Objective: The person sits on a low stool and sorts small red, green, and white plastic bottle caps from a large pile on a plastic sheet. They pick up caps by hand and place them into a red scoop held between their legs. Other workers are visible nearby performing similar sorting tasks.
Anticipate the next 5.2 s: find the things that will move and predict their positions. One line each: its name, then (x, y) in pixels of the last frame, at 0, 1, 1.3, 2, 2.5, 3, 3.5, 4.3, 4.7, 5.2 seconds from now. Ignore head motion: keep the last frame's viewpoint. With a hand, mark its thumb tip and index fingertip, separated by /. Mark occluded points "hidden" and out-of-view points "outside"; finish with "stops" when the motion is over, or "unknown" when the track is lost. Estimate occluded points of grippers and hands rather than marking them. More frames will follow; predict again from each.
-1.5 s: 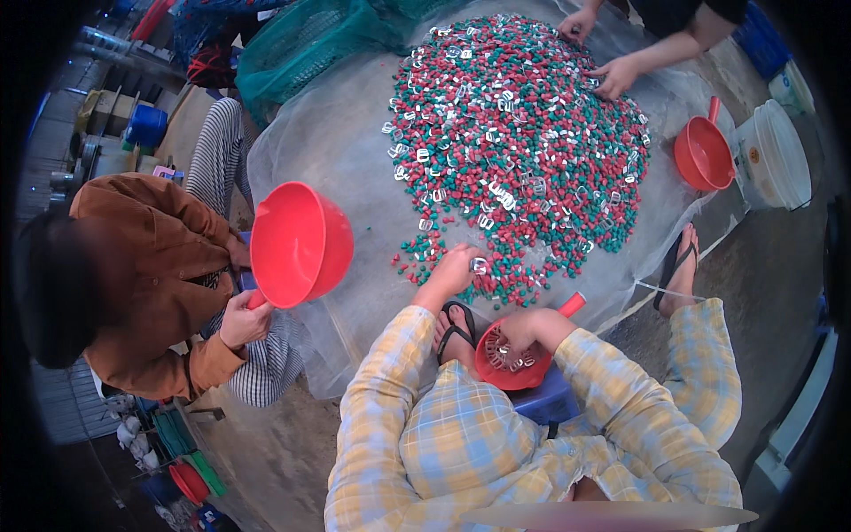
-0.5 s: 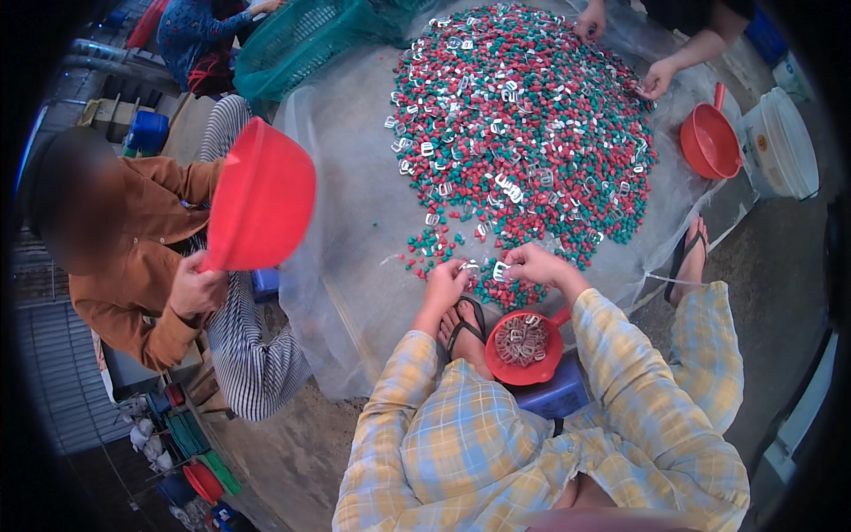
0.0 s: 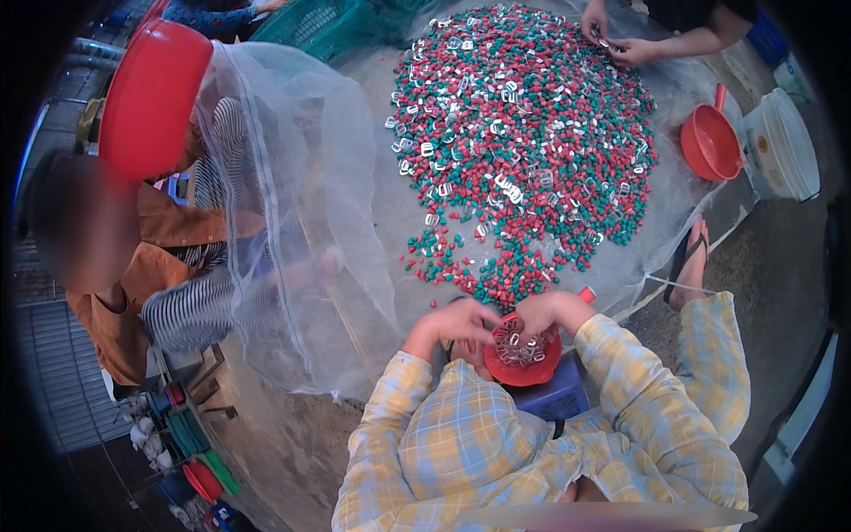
bunch of silver metal buckles: hidden hidden hidden (538, 241) (526, 269) (525, 256) (536, 241) (555, 217) (544, 219) (543, 220)
left hand: (488, 325)/(494, 315) (496, 211)/(495, 206) (494, 255)/(495, 251) (497, 259)/(491, 249) (487, 259)/(491, 254) (507, 323)/(523, 302) (516, 241)/(514, 234) (539, 221)/(538, 211) (522, 218)/(527, 203) (526, 217)/(525, 209)
right hand: (526, 344)/(528, 337) (545, 224)/(539, 190) (541, 259)/(535, 234) (544, 233)/(536, 231) (513, 242)/(509, 252) (534, 237)/(518, 243) (550, 251)/(534, 217) (562, 238)/(557, 195) (563, 227)/(557, 214) (569, 229)/(563, 197)

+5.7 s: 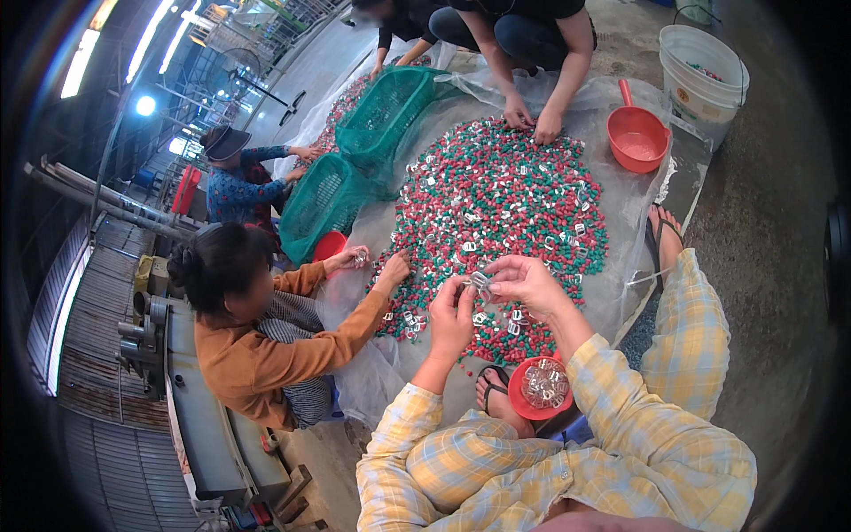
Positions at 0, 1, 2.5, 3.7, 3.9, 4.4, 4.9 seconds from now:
bunch of silver metal buckles: (480, 283) (498, 302) hidden hidden hidden hidden hidden
silver metal buckle: hidden hidden (485, 330) (501, 340) hidden hidden hidden
left hand: (470, 288)/(472, 284) (502, 326)/(499, 316) (490, 333)/(485, 327) (502, 345)/(506, 339) (511, 348)/(513, 338) (494, 329)/(490, 325) (480, 384)/(481, 380)
right hand: (493, 289)/(487, 271) (500, 297)/(502, 297) (531, 317)/(529, 319) (551, 298)/(549, 297) (544, 303)/(541, 295) (530, 314)/(530, 307) (547, 382)/(545, 370)

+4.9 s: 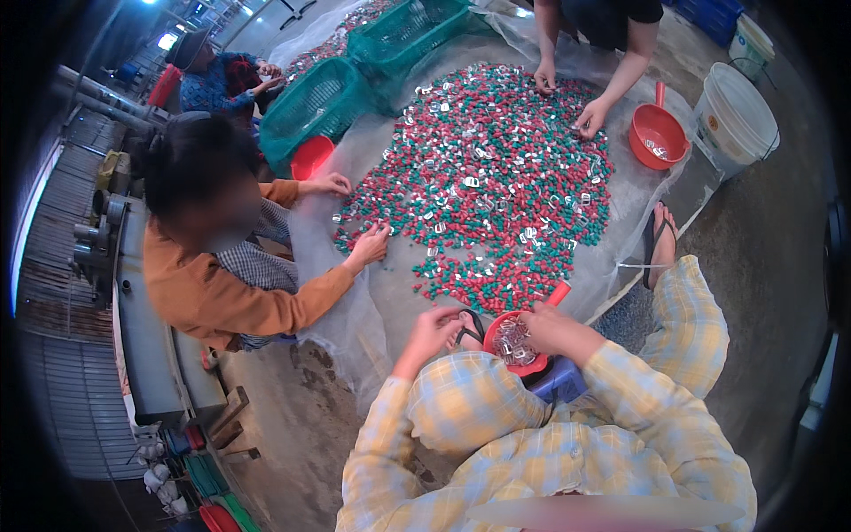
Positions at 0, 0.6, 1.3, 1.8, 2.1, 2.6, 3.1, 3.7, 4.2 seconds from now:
left hand: (458, 328)/(457, 324) (486, 502)/(488, 477) (472, 499)/(476, 479) (465, 505)/(478, 498) (388, 391)/(390, 379) (448, 247)/(438, 217) (451, 287)/(450, 273) (457, 277)/(449, 267) (414, 267)/(415, 267)
right hand: (527, 340)/(526, 327) (586, 461)/(572, 452) (563, 459)/(555, 451) (597, 454)/(587, 446) (605, 334)/(595, 309) (541, 230)/(544, 218) (515, 255)/(515, 248) (503, 262)/(504, 258) (494, 299)/(493, 289)

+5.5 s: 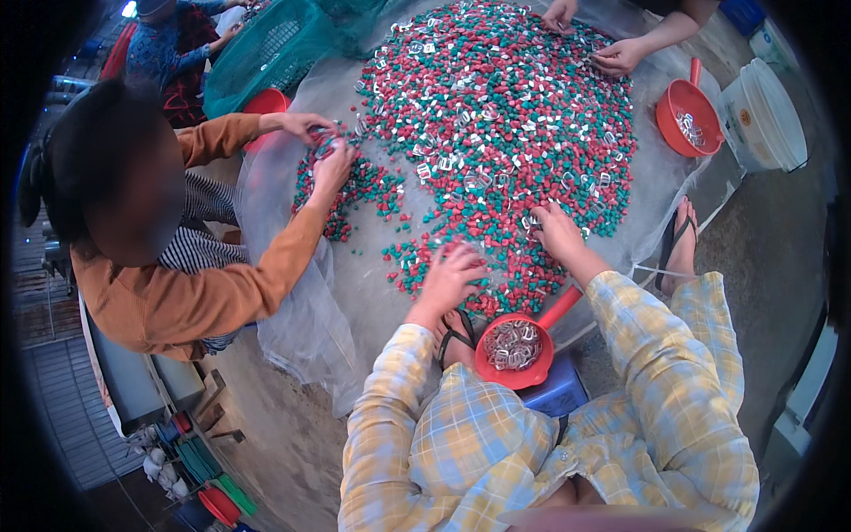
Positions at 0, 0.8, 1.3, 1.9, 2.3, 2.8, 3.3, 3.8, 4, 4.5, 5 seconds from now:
left hand: (472, 288)/(482, 274) (469, 275)/(481, 253) (461, 274)/(455, 261) (440, 285)/(439, 281) (465, 303)/(458, 294) (448, 234)/(441, 224) (453, 246)/(451, 247) (484, 235)/(504, 214) (462, 262)/(481, 249) (470, 265)/(467, 255) (500, 300)/(498, 288)
right hand: (540, 236)/(536, 212) (530, 238)/(537, 232) (499, 233)/(496, 229) (496, 282)/(490, 265) (497, 259)/(500, 256) (505, 243)/(507, 244) (495, 271)/(496, 256) (536, 231)/(537, 214) (518, 272)/(506, 264) (519, 248)/(511, 233) (525, 231)/(524, 233)

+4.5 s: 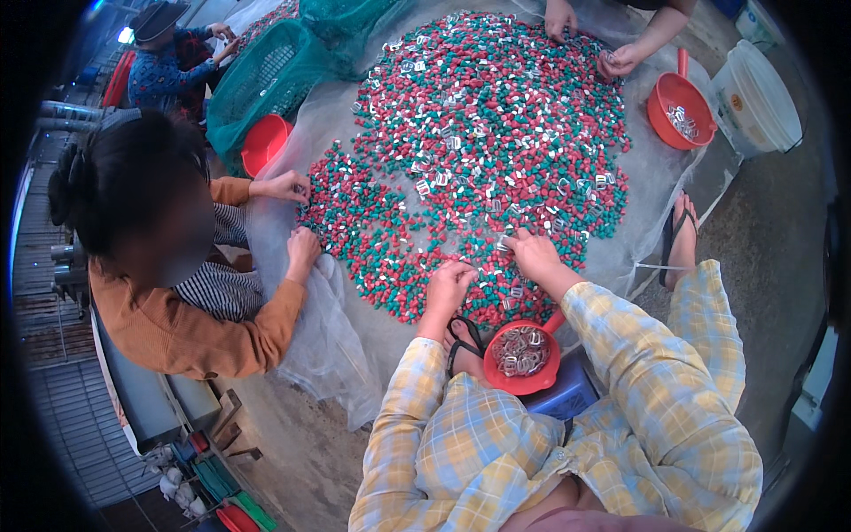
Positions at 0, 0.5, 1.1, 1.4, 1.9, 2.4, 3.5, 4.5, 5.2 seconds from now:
silver metal buckle: (516, 289) (516, 289) (515, 289) (518, 344) (506, 362) (506, 362) hidden hidden hidden
left hand: (472, 277)/(469, 267) (504, 309)/(501, 297) (509, 294)/(510, 285) (516, 339)/(521, 333) (491, 310)/(495, 296) (516, 310)/(529, 294) (480, 283)/(496, 271) (469, 300)/(463, 291) (480, 292)/(474, 288)
right hand: (519, 257)/(510, 243) (524, 239)/(522, 242) (527, 277)/(526, 266) (527, 265)/(530, 261) (525, 274)/(525, 272) (534, 232)/(535, 221) (576, 210)/(586, 181) (502, 269)/(504, 263) (515, 255)/(514, 249)

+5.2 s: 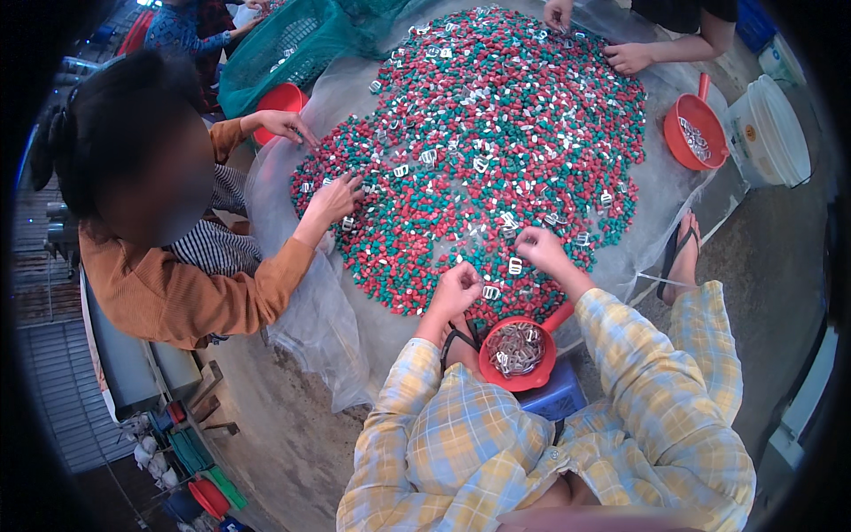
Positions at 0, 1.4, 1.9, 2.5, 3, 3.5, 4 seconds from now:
silver metal buckle: hidden (549, 221) (557, 216) (528, 261) (499, 267) (513, 337) hidden
left hand: (479, 285)/(474, 280) (502, 248)/(499, 235) (503, 236)/(498, 222) (508, 339)/(512, 327) (488, 274)/(482, 264) (487, 355)/(487, 336) (504, 307)/(517, 295)
right hand: (518, 251)/(518, 245) (563, 218)/(565, 214) (553, 217)/(557, 215) (530, 253)/(532, 260) (508, 267)/(508, 266) (510, 342)/(512, 334) (573, 251)/(589, 233)

